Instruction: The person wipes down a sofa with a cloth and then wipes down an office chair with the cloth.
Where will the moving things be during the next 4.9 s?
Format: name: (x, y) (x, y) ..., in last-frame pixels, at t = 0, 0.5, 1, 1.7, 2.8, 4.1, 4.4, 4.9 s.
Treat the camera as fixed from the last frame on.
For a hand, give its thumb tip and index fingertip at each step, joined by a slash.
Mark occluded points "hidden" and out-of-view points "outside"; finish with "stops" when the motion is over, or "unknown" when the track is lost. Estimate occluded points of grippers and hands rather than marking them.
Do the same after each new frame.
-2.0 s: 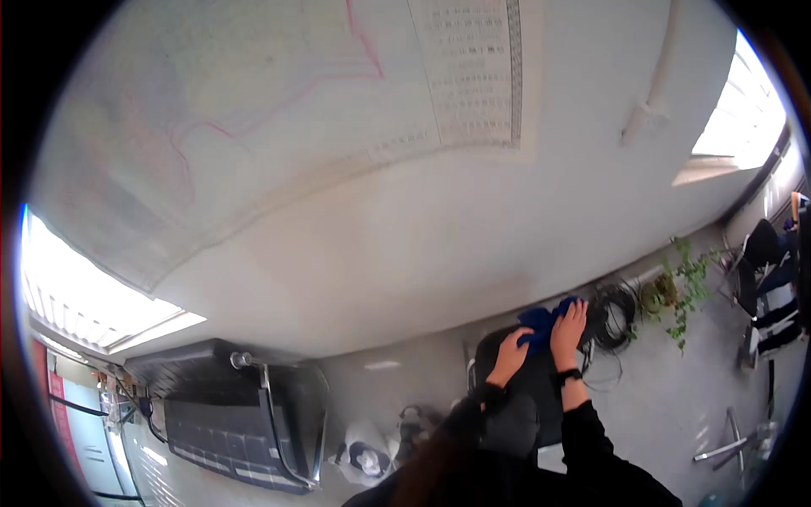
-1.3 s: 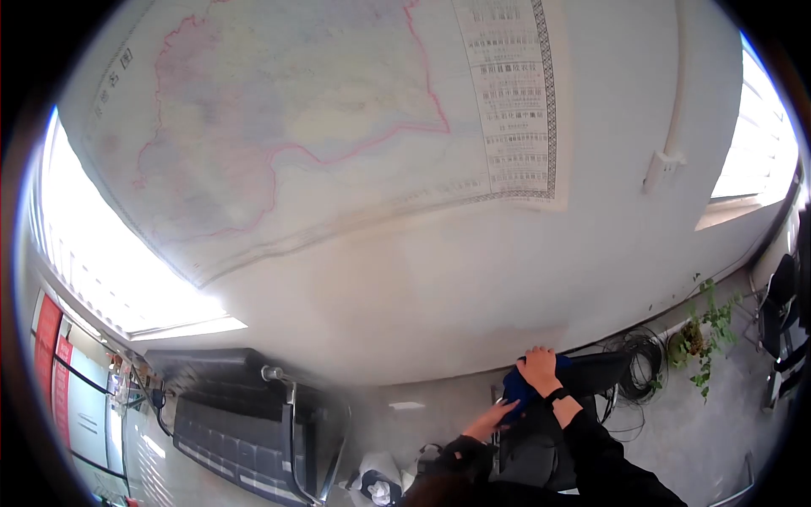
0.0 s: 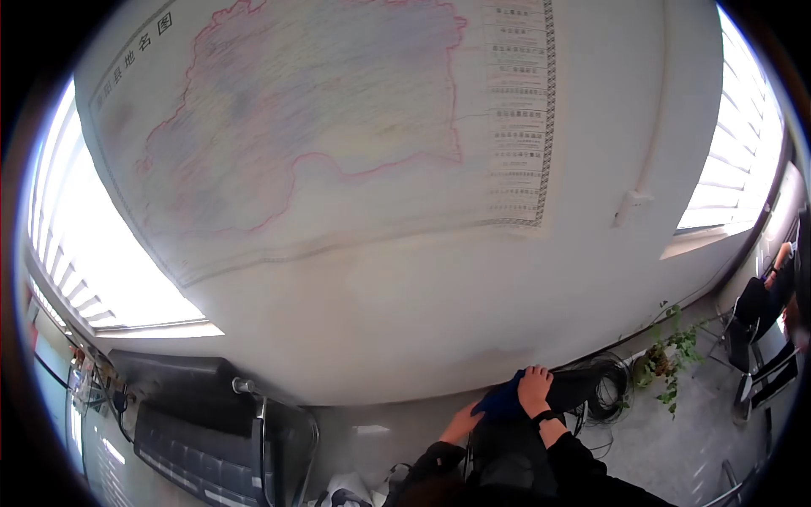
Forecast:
blue cloth: (501, 401) (479, 400) (517, 400) (513, 401) (495, 495) (528, 431) (534, 426) (532, 468)
left hand: (484, 409)/(482, 400) (454, 411)/(450, 406) (499, 398)/(495, 395) (490, 406)/(488, 404) (469, 477)/(465, 471) (517, 439)/(519, 427) (522, 432)/(526, 421) (531, 482)/(532, 470)
right hand: (525, 375)/(531, 367) (507, 388)/(512, 377) (541, 392)/(545, 392) (534, 403)/(543, 388) (523, 486)/(525, 488) (532, 437)/(537, 425) (535, 438)/(541, 427) (541, 485)/(547, 476)

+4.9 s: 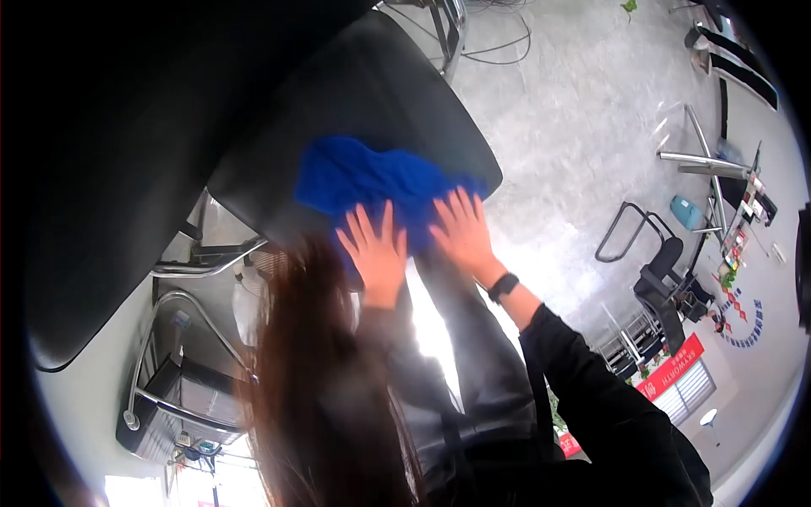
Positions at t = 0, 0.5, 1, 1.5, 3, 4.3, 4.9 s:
blue cloth: (387, 190) (349, 101) (359, 213) (263, 167) (433, 165) (349, 231) (378, 261)
left hand: (403, 227)/(389, 198) (352, 123)/(339, 98) (362, 253)/(347, 237) (266, 186)/(241, 169) (437, 210)/(424, 178) (338, 256)/(338, 260) (327, 309)/(310, 279)
right hand: (432, 221)/(435, 190) (367, 109)/(366, 72) (389, 251)/(379, 227) (286, 179)/(273, 148) (467, 207)/(471, 176) (368, 189)/(350, 165) (465, 223)/(453, 227)

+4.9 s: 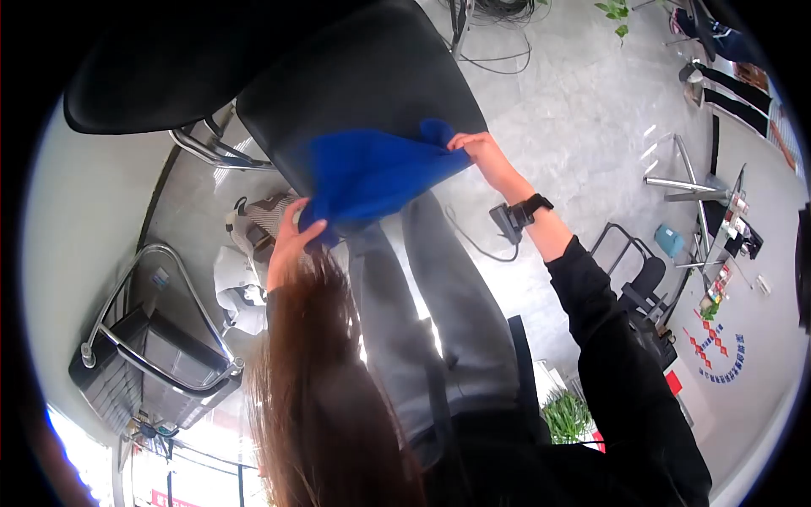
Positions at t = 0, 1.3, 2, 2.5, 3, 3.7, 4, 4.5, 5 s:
blue cloth: (378, 175) (461, 252) (447, 228) (448, 181) (385, 63) (371, 125) (363, 87) (364, 162) (295, 140)
left hand: (319, 221)/(309, 193) (424, 244)/(440, 260) (350, 249)/(358, 247) (316, 169)/(308, 203) (212, 172)/(228, 182) (257, 163)/(267, 163) (314, 90)/(299, 69) (348, 163)/(336, 140) (296, 152)/(268, 149)
right hand: (459, 147)/(447, 153) (493, 260)/(460, 243) (534, 245)/(526, 240) (528, 173)/(523, 180) (558, 119)/(552, 119) (480, 100)/(474, 102) (415, 64)/(426, 35) (389, 173)/(383, 147) (291, 124)/(279, 106)

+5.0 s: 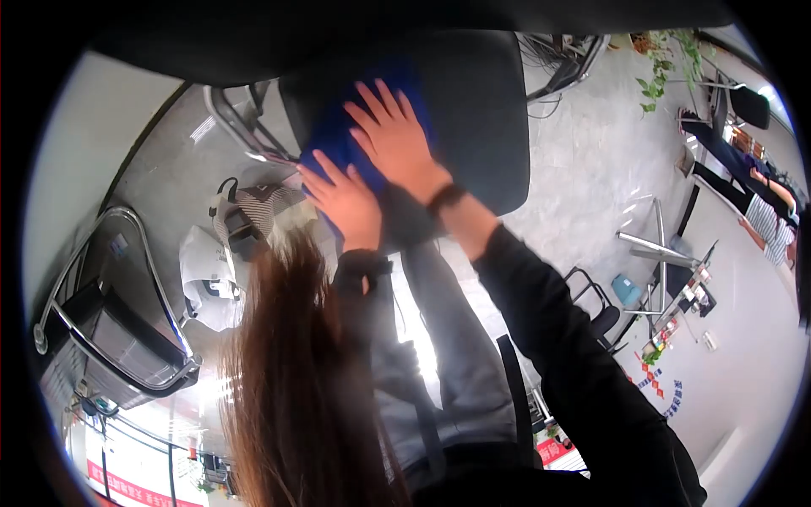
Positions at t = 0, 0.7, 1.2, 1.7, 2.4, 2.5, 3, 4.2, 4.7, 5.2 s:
blue cloth: (355, 150) (382, 298) (393, 408) (479, 435) hidden hidden hidden hidden hidden hidden
left hand: (348, 163)/(315, 148) (360, 309)/(355, 288) (357, 417)/(335, 402) (448, 473)/(440, 467) unknown
right hand: (357, 128)/(349, 100) (397, 290)/(391, 274) (427, 403)/(403, 389) (513, 413)/(512, 385) unknown

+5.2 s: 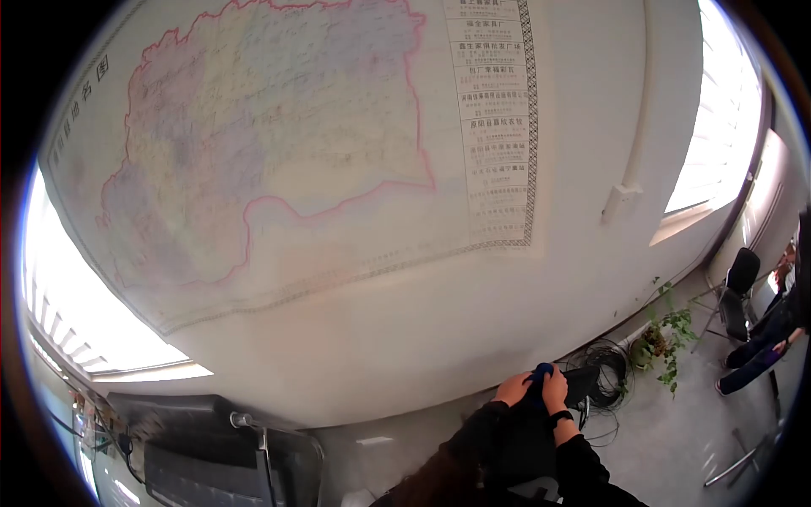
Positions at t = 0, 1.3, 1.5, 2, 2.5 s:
blue cloth: (539, 376) (484, 440) (494, 457) (481, 395) (476, 419)
left hand: (530, 378)/(530, 371) (469, 436)/(475, 430) (472, 452)/(479, 446) (465, 396)/(469, 385) (469, 425)/(470, 419)
right hand: (546, 371)/(551, 362) (502, 438)/(495, 428) (512, 451)/(506, 442) (499, 407)/(490, 392) (487, 423)/(477, 409)

